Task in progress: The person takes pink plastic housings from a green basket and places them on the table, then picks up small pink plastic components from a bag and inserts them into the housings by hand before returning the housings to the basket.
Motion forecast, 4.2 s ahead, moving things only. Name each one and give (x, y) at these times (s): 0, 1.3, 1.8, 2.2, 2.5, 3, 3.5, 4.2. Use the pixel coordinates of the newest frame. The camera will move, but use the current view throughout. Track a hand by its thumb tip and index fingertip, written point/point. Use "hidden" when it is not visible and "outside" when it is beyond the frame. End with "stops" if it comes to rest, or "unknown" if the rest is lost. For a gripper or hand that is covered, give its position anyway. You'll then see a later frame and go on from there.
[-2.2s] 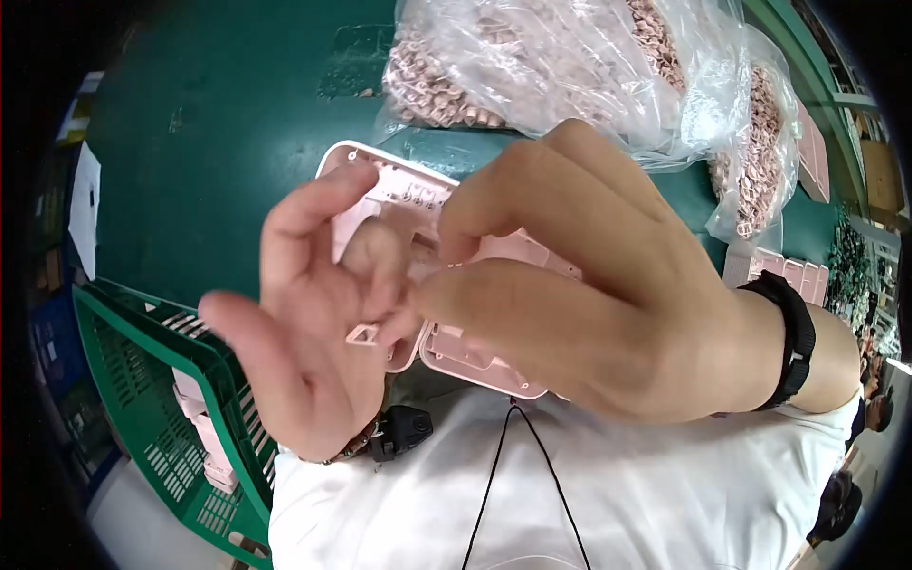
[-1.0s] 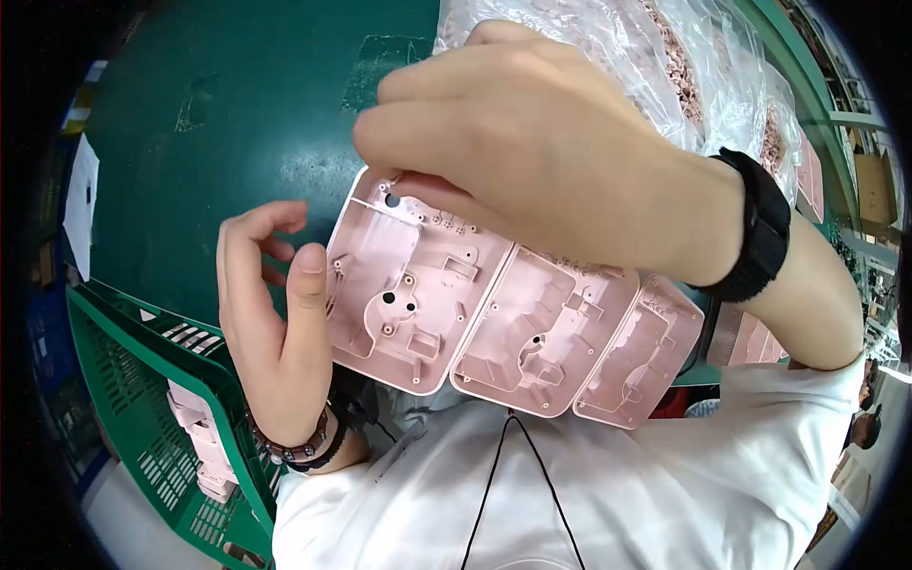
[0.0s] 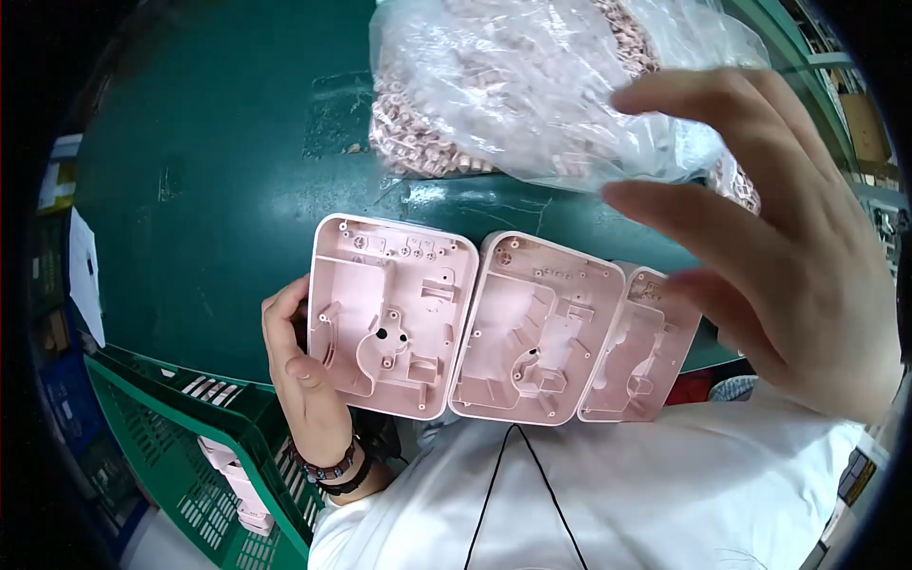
pink plastic housing: (388, 316) (535, 348) (535, 348) (535, 348) (535, 348) (528, 355) (706, 329) (733, 184)
pink plastic housing: (536, 329) (536, 329) (536, 329) (536, 329) (536, 329) (536, 329) (742, 300) (787, 215)
pink plastic housing: (640, 349) (640, 349) (640, 349) (640, 349) (640, 349) (640, 349) (804, 308) (816, 237)
pink plastic housing: hidden (752, 300) (752, 300) (752, 300) (752, 300) (752, 300) (821, 293) (828, 248)
pink plastic housing: hidden (755, 275) (755, 275) (755, 275) (755, 275) (762, 280) (828, 278) (834, 255)
pink plastic housing: hidden (785, 268) (798, 216) (791, 163) (812, 169) stops
pink plastic housing: hidden (819, 266) (824, 228) (817, 178) (825, 181) stops
left hand: (287, 365)/(308, 278) (433, 340)/(382, 305) (475, 350)/(392, 298) (422, 345)/(370, 308) (430, 350)/(375, 309) (428, 369)/(381, 312) (718, 398)/(680, 317) (782, 251)/(760, 189)
right hand: (700, 244)/(656, 176) (804, 282)/(813, 275) (814, 228)/(815, 231) (809, 174)/(814, 172) (792, 298)/(801, 262) (744, 360)/(761, 324) (821, 293)/(818, 280) (828, 246)/(821, 251)

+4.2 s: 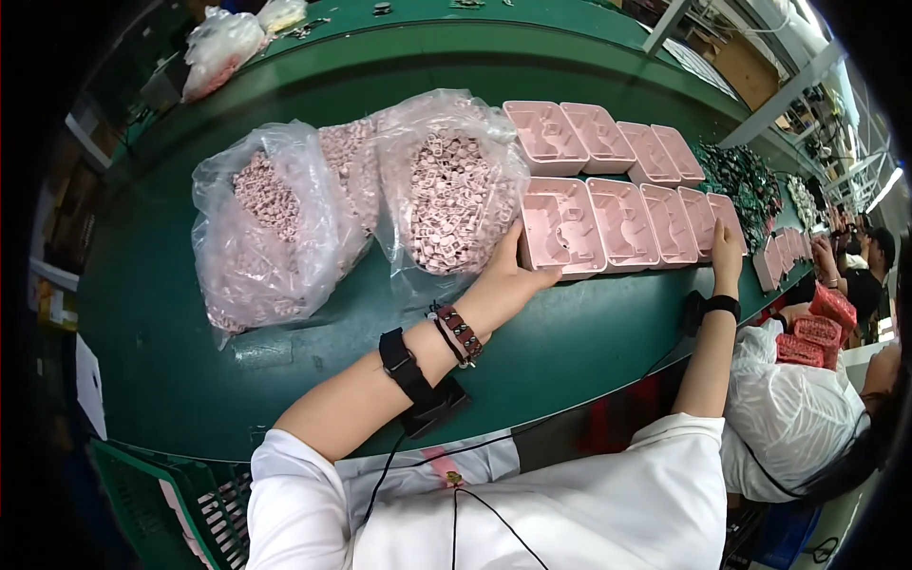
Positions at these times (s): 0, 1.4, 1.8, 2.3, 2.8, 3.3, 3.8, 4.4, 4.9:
pink plastic housing: (698, 224) hidden hidden hidden hidden hidden hidden (706, 241) (706, 241)
pink plastic housing: (725, 224) hidden hidden hidden hidden hidden hidden (731, 244) (731, 244)
pink plastic housing: hidden outside outside outside outside outside (167, 566) (334, 341) (526, 356)
pink plastic housing: hidden hidden hidden hidden hidden outside (200, 539) (333, 436) (392, 402)
left hand: (561, 274)/(533, 226) outside outside outside outside outside outside/(164, 564) (267, 424)/(292, 375) (414, 465)/(376, 385)
right hand: (719, 219)/(720, 228) (137, 341)/(136, 350) (138, 348)/(142, 357) (137, 356)/(142, 366) (137, 364)/(141, 372) (132, 376)/(136, 384) unknown

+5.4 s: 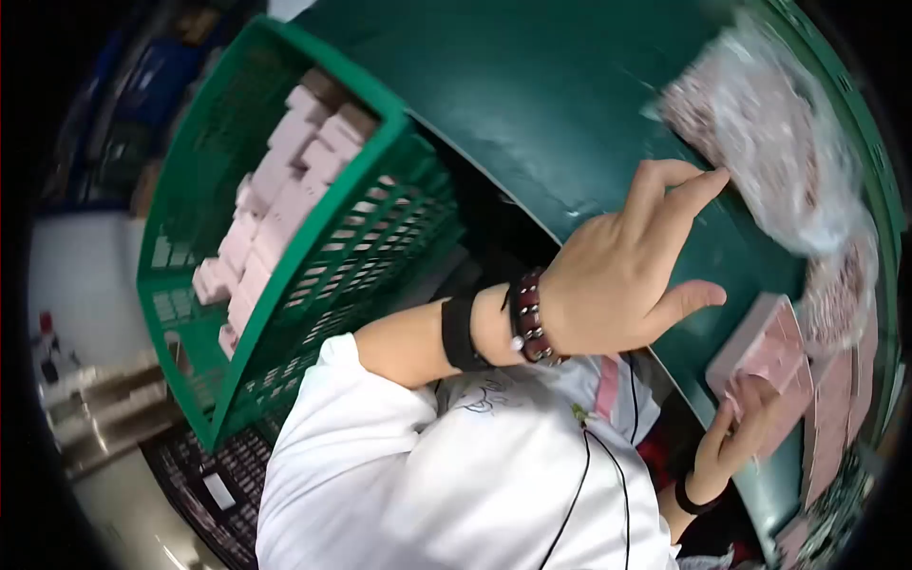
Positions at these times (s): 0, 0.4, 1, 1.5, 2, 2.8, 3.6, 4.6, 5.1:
pink plastic housing: hidden (240, 366) (276, 388) (284, 381) (273, 237) (735, 167) (717, 183) (726, 268) (745, 279)
pink plastic housing: (321, 276) (321, 276) (321, 276) (321, 276) (321, 276) (321, 276) (335, 247) (649, 101) (641, 94)
pink plastic housing: (293, 323) (293, 323) (293, 323) (293, 323) (293, 323) (293, 323) (300, 312) (591, 241) (604, 218)
left hand: (703, 318)/(712, 186) (149, 322)/(144, 320) (268, 379)/(258, 375) (274, 394)/(281, 368) (227, 289)/(238, 250) (267, 231)/(278, 207) (314, 288)/(326, 278) (596, 169)/(667, 130) (616, 167)/(668, 110)
right hand: (725, 405)/(752, 374) (705, 299)/(708, 267) (687, 330)/(692, 308) (689, 283)/(681, 264) (598, 254)/(597, 214) (724, 182)/(724, 166) (726, 182)/(709, 172) (707, 313)/(735, 270) (611, 319)/(612, 275)

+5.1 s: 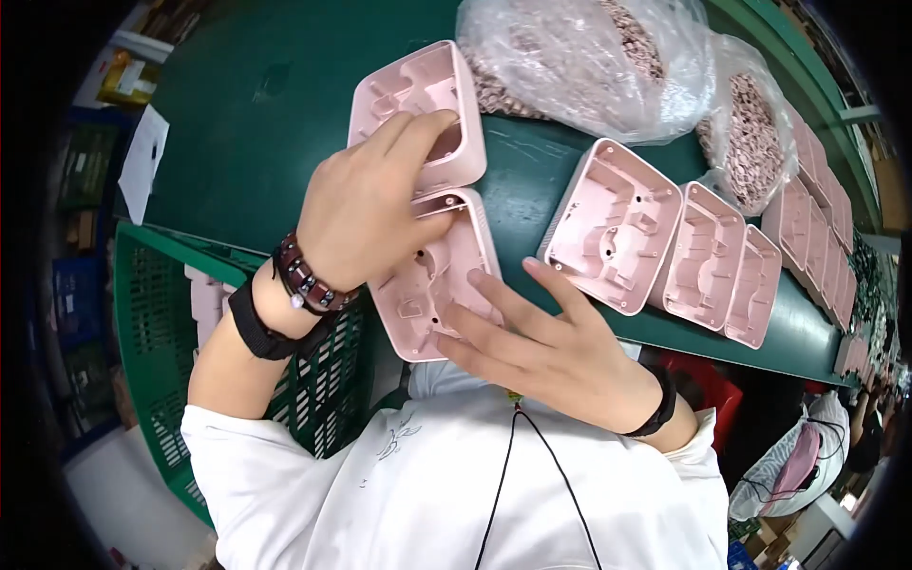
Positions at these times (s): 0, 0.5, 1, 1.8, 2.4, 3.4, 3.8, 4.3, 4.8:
pink plastic housing: (754, 286) (754, 286) (754, 286) (754, 286) (746, 276) hidden hidden (737, 280) (737, 280)
pink plastic housing: (703, 256) (703, 256) (703, 256) (703, 256) (694, 249) hidden hidden (619, 210) (619, 210)
pink plastic housing: (416, 117) (332, 141) (314, 153) (399, 140) (383, 171) (404, 172) stops
pink plastic housing: (435, 275) (439, 240) (453, 201) (503, 181) (498, 195) (509, 195) stops
left hand: (431, 206)/(442, 119) (394, 168)/(379, 127) (339, 195)/(343, 155) (393, 246)/(416, 189) (382, 244)/(400, 192) (318, 359)/(308, 328) (294, 343)/(255, 310) (332, 343)/(279, 307) (327, 302)/(282, 280)
right hand: (504, 343)/(475, 314) (513, 247)/(507, 207) (507, 264)/(492, 226) (534, 269)/(520, 221) (749, 293)/(759, 271) (606, 238)/(592, 218) (587, 226)/(577, 209) (583, 236)/(572, 220) (578, 273)/(568, 248)

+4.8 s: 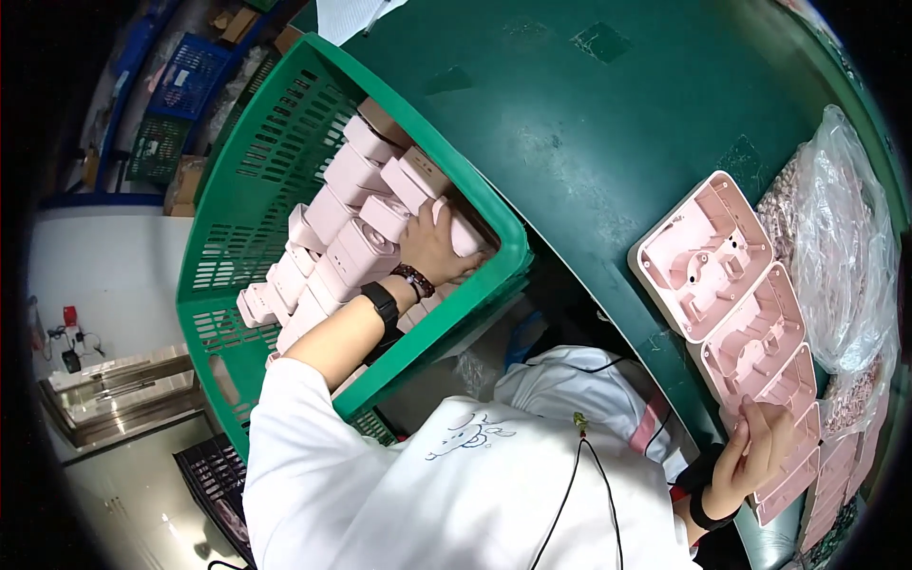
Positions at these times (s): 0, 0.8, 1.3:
pink plastic housing: (459, 231) (413, 276) hidden
left hand: (477, 258)/(446, 207) (401, 318)/(404, 293) (415, 328)/(416, 298)
right hand: (742, 419)/(750, 399) (737, 435)/(741, 420) (724, 433)/(735, 416)

